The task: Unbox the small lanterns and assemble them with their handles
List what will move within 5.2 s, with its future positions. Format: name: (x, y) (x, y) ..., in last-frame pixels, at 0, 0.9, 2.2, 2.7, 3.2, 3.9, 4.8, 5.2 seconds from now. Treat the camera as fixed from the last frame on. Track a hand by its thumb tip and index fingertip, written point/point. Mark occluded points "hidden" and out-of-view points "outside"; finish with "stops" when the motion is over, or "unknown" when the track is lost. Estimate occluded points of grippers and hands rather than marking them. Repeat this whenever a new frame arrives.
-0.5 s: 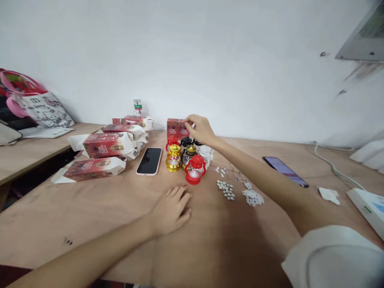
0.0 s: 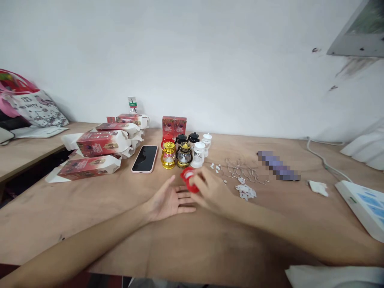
small red lantern: (191, 179) (177, 177) (179, 173) (180, 173) (187, 184) (194, 186) (189, 189) (190, 186)
left hand: (179, 176)/(194, 190) (189, 184)/(182, 169) (186, 178)/(183, 165) (185, 179)/(184, 166) (186, 188)/(190, 175) (191, 197)/(196, 174) (189, 197)/(185, 180) (191, 198)/(192, 169)
right hand: (191, 186)/(188, 187) (201, 187)/(201, 175) (194, 184)/(188, 181) (195, 185)/(195, 186) (204, 188)/(202, 189) (207, 186)/(202, 186) (202, 186)/(199, 186) (198, 184)/(198, 186)

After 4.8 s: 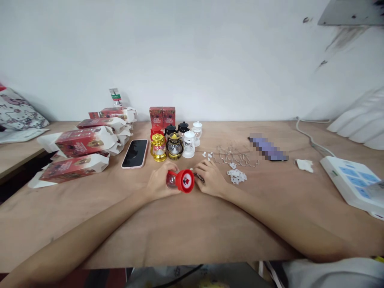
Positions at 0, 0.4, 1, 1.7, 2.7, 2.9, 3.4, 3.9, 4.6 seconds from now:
small red lantern: (181, 180) (181, 178) (183, 179) (185, 179) (180, 170) (180, 170) (181, 171) (182, 171) (181, 174)
silver button battery: hidden hidden (199, 171) (192, 175) hidden hidden hidden hidden hidden
left hand: (182, 188)/(176, 172) (184, 188)/(181, 160) (185, 187)/(187, 163) (186, 187)/(189, 163) (181, 177)/(181, 156) (182, 178)/(180, 156) (182, 179)/(181, 158) (182, 178)/(182, 157) (184, 182)/(184, 160)
right hand: (194, 176)/(191, 176) (190, 175)/(191, 176) (201, 173)/(198, 173) (195, 176)/(193, 176) (193, 177)/(191, 181) (190, 182)/(186, 184) (187, 181)/(189, 181) (186, 183)/(191, 181) (187, 165)/(189, 170)

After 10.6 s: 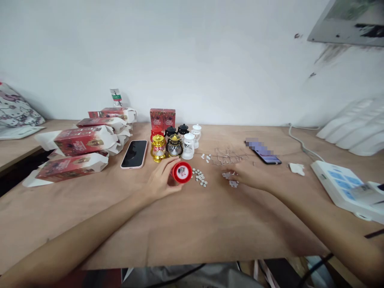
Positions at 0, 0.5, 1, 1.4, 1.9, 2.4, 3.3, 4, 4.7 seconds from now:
white battery cover: hidden (191, 142) (184, 172) (186, 175) (187, 176) (189, 177) (189, 179) (189, 180) (185, 178)
left hand: (182, 182)/(182, 161) (182, 181)/(181, 161) (182, 183)/(183, 163) (182, 183)/(185, 163) (182, 184)/(185, 164) (182, 184)/(187, 165) (186, 189)/(188, 167) (186, 189)/(186, 169) (179, 184)/(186, 166)
right hand: (229, 177)/(222, 177) (194, 150)/(191, 140) (187, 180)/(183, 180) (191, 185)/(183, 181) (190, 184)/(185, 183) (192, 183)/(189, 185) (183, 193)/(188, 180) (183, 190)/(188, 181) (209, 160)/(204, 156)

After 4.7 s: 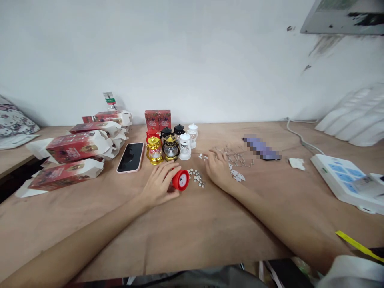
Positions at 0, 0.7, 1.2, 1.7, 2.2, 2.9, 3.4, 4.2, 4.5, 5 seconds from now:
small red lantern: (179, 181) (179, 180) (179, 178) (180, 180) (181, 184) (183, 190) (178, 184) (171, 174) (169, 170) (172, 170)
thin wire handle: hidden hidden hidden hidden hidden hidden hidden (244, 148) (234, 142) (194, 166)
white battery cover: (183, 180) (183, 179) (184, 176) (185, 180) (187, 185) (185, 185) (183, 185) (176, 176) (162, 165) hidden
small white plastic tab: hidden (205, 158) (188, 174) (188, 177) (187, 183) hidden hidden hidden hidden hidden
left hand: (177, 186)/(183, 168) (177, 186)/(181, 167) (179, 185)/(181, 163) (179, 187)/(184, 166) (180, 188)/(187, 171) (186, 197)/(191, 179) (184, 195)/(183, 173) (179, 181)/(175, 163) (173, 176)/(165, 161) (169, 170)/(169, 162)
right hand: (207, 159)/(201, 156) (206, 157)/(203, 155) (193, 178)/(198, 175) (192, 180)/(194, 181) (193, 181)/(194, 187) (188, 193)/(191, 181) (212, 153)/(212, 152) (246, 145)/(244, 147) (238, 135)/(236, 140) (196, 165)/(196, 168)

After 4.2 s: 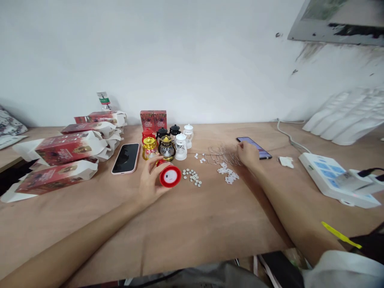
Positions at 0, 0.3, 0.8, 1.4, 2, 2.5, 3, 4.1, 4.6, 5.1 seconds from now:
small red lantern: (167, 174) (165, 171) (168, 170) (172, 170) (173, 171) stops
thin wire handle: (238, 148) (228, 143) (190, 167) (195, 165) (195, 166) (195, 167) (193, 167) (195, 169) (195, 169) (194, 164)
white battery cover: (172, 176) (158, 166) hidden hidden hidden hidden hidden hidden hidden hidden
left hand: (175, 181)/(171, 164) (169, 176)/(160, 161) (165, 171)/(164, 162) (168, 180)/(166, 164) (170, 180)/(166, 164) (170, 181)/(165, 164) (170, 181)/(166, 165) stops
right hand: (239, 145)/(238, 147) (231, 136)/(230, 140) (192, 165)/(192, 168) (198, 162)/(198, 165) (200, 161)/(199, 163) (200, 161)/(198, 164) (197, 162)/(195, 166) (198, 167)/(191, 168) (196, 165)/(190, 167) (193, 159)/(193, 160)

